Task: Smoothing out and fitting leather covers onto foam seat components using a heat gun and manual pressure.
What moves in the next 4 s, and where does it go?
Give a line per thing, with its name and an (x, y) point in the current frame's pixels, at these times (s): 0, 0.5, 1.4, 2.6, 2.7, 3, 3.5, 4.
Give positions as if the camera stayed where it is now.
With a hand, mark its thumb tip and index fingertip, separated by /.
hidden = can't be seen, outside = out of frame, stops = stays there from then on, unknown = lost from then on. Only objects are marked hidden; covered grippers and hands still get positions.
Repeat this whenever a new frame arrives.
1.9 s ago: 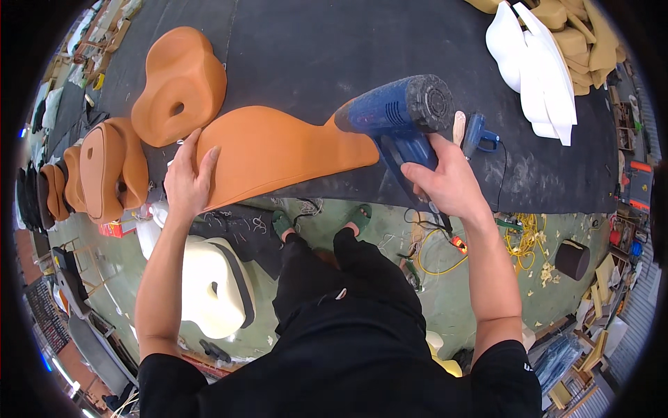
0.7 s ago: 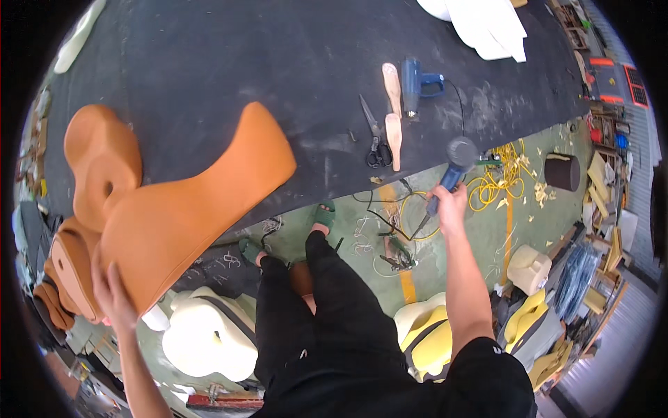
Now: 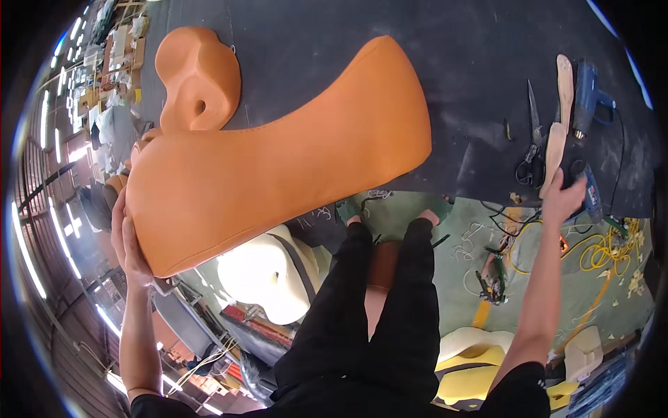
orange leather seat cushion: (277, 172) (258, 173) (252, 188) (265, 244) (292, 239) (321, 242) (345, 204) (379, 144)
left hand: (99, 221)/(119, 188) (132, 210)/(137, 182) (146, 229)/(142, 198) (222, 326)/(192, 282) (231, 334)/(200, 289) (264, 336)/(258, 307) (284, 260)/(304, 251) (338, 245)/(334, 237)
right hand: (557, 170)/(581, 178) (447, 182)/(479, 119) (433, 197)/(454, 143) (426, 279)/(410, 265) (413, 293)/(385, 280) (410, 307)/(391, 288) (428, 263)/(418, 252) (499, 171)/(484, 173)

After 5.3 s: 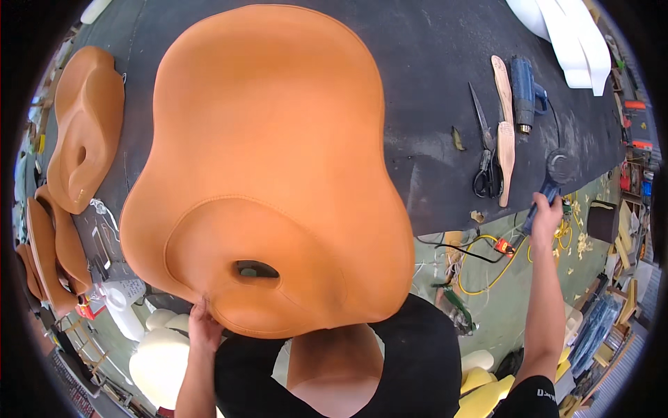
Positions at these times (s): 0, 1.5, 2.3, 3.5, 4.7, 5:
blue heat gun: (556, 176) (504, 117) (424, 158) (485, 211) (443, 12) (587, 206)
left hand: (200, 297)/(210, 291) (187, 268)/(153, 268) stops
right hand: (536, 192)/(540, 189) (501, 156)/(495, 148) (434, 200)/(445, 148) (454, 217)/(462, 178) (408, 72)/(414, 70) (497, 141)/(490, 120)

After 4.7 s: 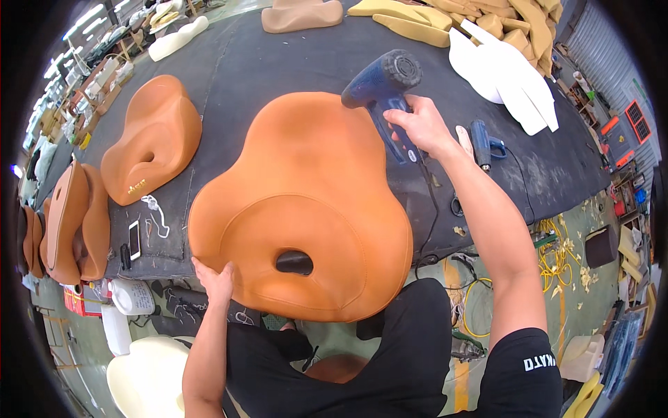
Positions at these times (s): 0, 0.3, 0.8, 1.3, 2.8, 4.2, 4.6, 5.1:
blue heat gun: (383, 87) (416, 101) (528, 200) (513, 209) (500, 209) stops
left hand: (230, 265)/(192, 258) (230, 265)/(193, 258) (225, 266)/(190, 254) (226, 268)/(185, 261) (229, 269)/(216, 263) stops
right hand: (387, 113)/(391, 115) (422, 129)/(423, 128) (518, 226)/(532, 223) (495, 212)/(514, 217) (310, 183)/(314, 150) (291, 186)/(302, 151) (285, 231)/(284, 205) (308, 178)/(306, 145)

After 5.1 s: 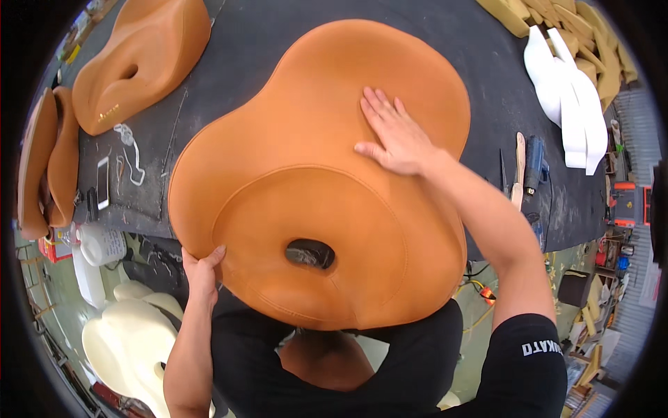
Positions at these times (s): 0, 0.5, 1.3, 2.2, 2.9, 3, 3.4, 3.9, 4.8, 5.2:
orange leather seat cushion: (324, 176) (329, 186) (332, 198) (329, 193) (332, 191) (332, 191) (332, 189) (335, 187) (363, 215) (360, 213)
left hand: (222, 247)/(204, 235) (233, 262)/(218, 256) (240, 282)/(231, 279) (238, 274)/(234, 270) (241, 275)/(233, 273) (240, 276)/(234, 273) (241, 274)/(234, 272) (243, 273)/(237, 269) (306, 347)/(306, 347) (254, 336)/(252, 330)
right hand: (359, 146)/(365, 97) (349, 239)/(343, 185) (353, 151)/(319, 111) (347, 133)/(321, 104) (345, 160)/(320, 127) (366, 141)/(342, 112) (338, 149)/(331, 110) (336, 256)/(311, 206) (291, 147)/(349, 133) (281, 182)/(323, 144)

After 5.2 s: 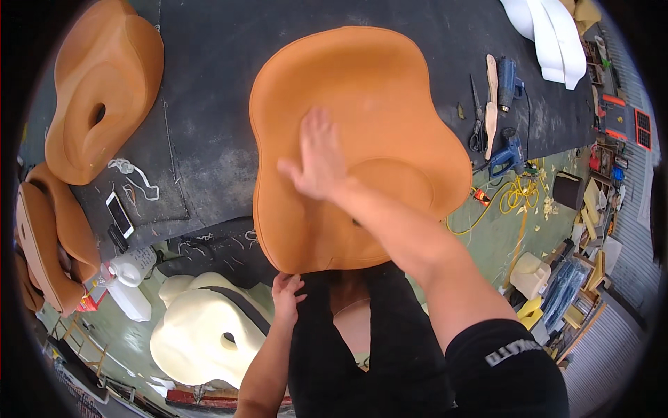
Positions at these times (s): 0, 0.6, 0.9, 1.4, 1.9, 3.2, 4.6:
orange leather seat cushion: (353, 152) (352, 154) (353, 163) (358, 163) (400, 191) hidden (32, 272)
left hand: (296, 277)/(292, 273) (274, 261)/(281, 251) (236, 277)/(246, 264) (185, 265)/(208, 236) (238, 295)/(251, 268) unknown
right hand: (286, 155)/(310, 113) (465, 164)/(463, 161) (484, 166)/(483, 163) (501, 154)/(493, 137) (553, 128)/(528, 113) unknown

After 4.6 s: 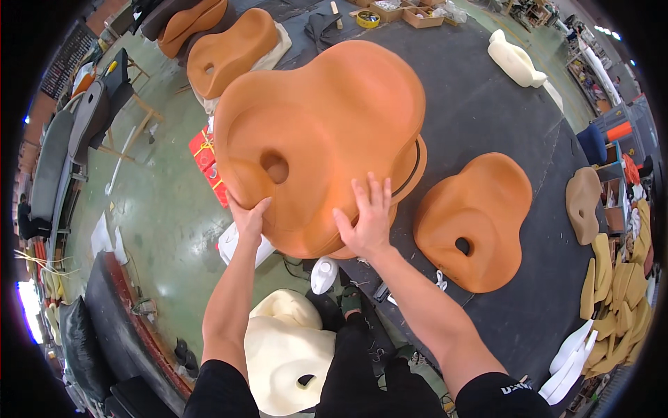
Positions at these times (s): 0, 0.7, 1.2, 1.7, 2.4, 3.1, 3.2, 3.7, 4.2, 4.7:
orange leather seat cushion: (318, 146) (338, 144) stops
orange leather seat cushion: (475, 223) (475, 223) (473, 221) (494, 269) (519, 320) (440, 221) (395, 204) (313, 102) (322, 97) (327, 95)
left hand: (267, 198)/(229, 188) (269, 223)/(245, 216) (305, 404)/(305, 403) (370, 354)/(358, 342) (413, 330)/(411, 325) (297, 323)/(320, 309) (252, 312)/(275, 297) (178, 180)/(212, 169) (192, 165)/(208, 157) (213, 223)/(218, 215)
right hand: (340, 213)/(360, 181) (405, 232)/(425, 213) (445, 274)/(461, 249) (509, 314)/(512, 282) (555, 353)/(554, 322) (642, 165)/(619, 165) (586, 89)/(560, 99) (384, 19)/(406, 14) (444, 74)/(465, 70) (476, 138)/(483, 135)

